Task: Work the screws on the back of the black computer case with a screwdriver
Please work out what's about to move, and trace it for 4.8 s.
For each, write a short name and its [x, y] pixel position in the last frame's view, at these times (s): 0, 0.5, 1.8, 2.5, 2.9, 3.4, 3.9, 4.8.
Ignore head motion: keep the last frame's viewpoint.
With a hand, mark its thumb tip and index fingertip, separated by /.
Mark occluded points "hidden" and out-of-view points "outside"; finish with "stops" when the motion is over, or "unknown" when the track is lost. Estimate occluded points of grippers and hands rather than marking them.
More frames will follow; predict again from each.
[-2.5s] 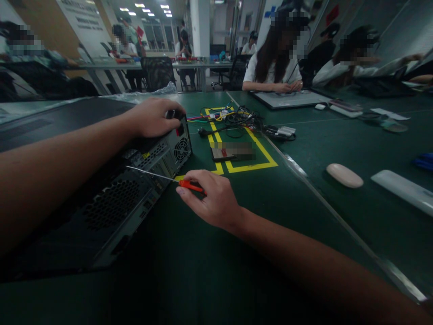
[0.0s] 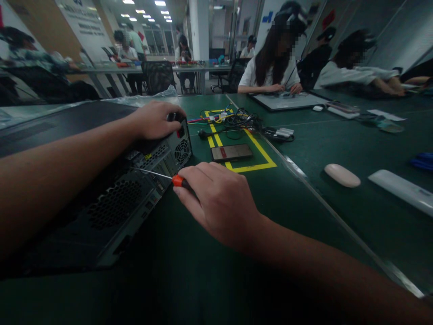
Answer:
right hand: [174, 183]/[178, 183] [171, 185]/[183, 187] [178, 182]/[179, 184] [172, 186]/[183, 187] [179, 185]/[172, 181] [179, 183]/[172, 180] [179, 183]/[169, 177] [178, 183]/[172, 182]

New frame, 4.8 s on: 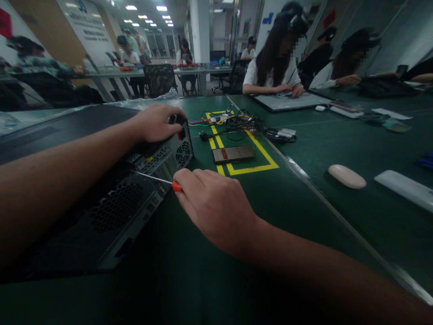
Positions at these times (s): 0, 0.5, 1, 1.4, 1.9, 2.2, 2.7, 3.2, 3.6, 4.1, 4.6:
right hand: [179, 186]/[173, 185] [176, 187]/[180, 188] [174, 191]/[174, 187] [182, 184]/[178, 188] [179, 187]/[183, 193] [173, 187]/[179, 189] [180, 183]/[175, 185] [181, 186]/[177, 184] [181, 185]/[179, 186] [179, 184]/[185, 189] [176, 190]/[173, 182]

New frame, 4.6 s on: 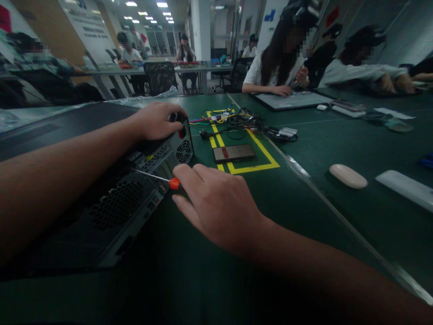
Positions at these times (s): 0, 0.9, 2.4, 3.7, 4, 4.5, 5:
right hand: [176, 189]/[174, 181] [182, 182]/[177, 179] [181, 180]/[175, 182] [179, 184]/[188, 194] [180, 183]/[178, 178] [180, 180]/[187, 188] [173, 181]/[186, 186]

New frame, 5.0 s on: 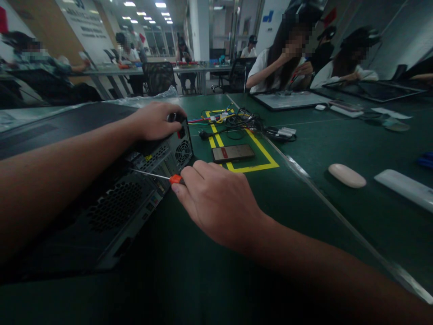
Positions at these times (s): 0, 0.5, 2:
right hand: [172, 182]/[185, 187] [181, 180]/[177, 179] [175, 188]/[176, 187]

